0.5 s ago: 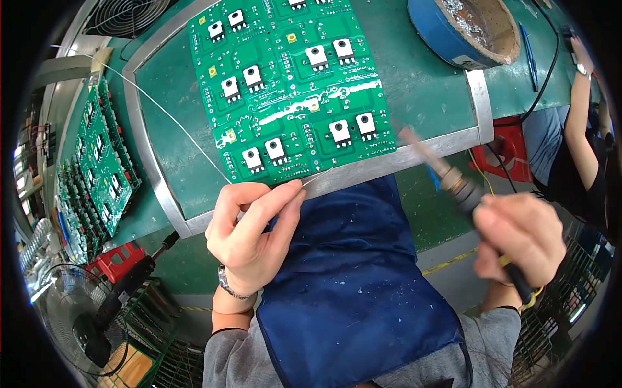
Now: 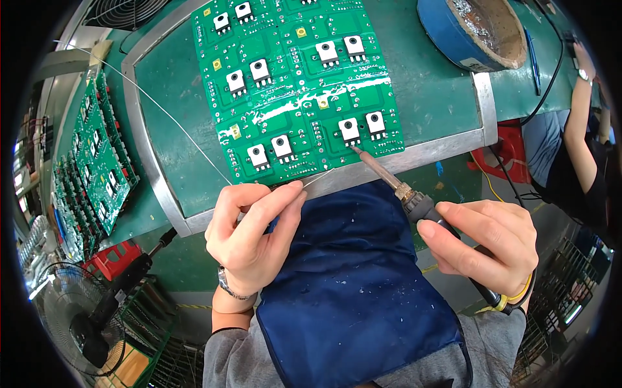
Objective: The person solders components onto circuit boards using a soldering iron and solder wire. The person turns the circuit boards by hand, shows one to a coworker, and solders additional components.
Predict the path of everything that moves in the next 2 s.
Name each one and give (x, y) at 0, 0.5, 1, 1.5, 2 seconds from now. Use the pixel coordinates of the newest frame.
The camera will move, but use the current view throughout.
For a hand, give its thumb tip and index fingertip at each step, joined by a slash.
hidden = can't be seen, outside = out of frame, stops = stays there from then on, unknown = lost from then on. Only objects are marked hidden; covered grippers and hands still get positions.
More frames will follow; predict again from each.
soldering iron with black and yellow handle: (424, 210) (481, 187) (523, 80) (421, 92) (428, 98)
solder wire: (185, 133) (165, 137) (139, 153) (133, 151) (131, 174)
green circuit board panel: (296, 78) (296, 78) (296, 78) (296, 78) (310, 48)
left hand: (291, 195)/(292, 186) (270, 207)/(262, 195) (195, 179)/(189, 166) (218, 142)/(207, 113) (226, 153)/(214, 71)
right hand: (445, 243)/(430, 227) (486, 226)/(490, 200) (529, 103)/(529, 73) (370, 159)/(410, 89) (377, 169)/(425, 91)

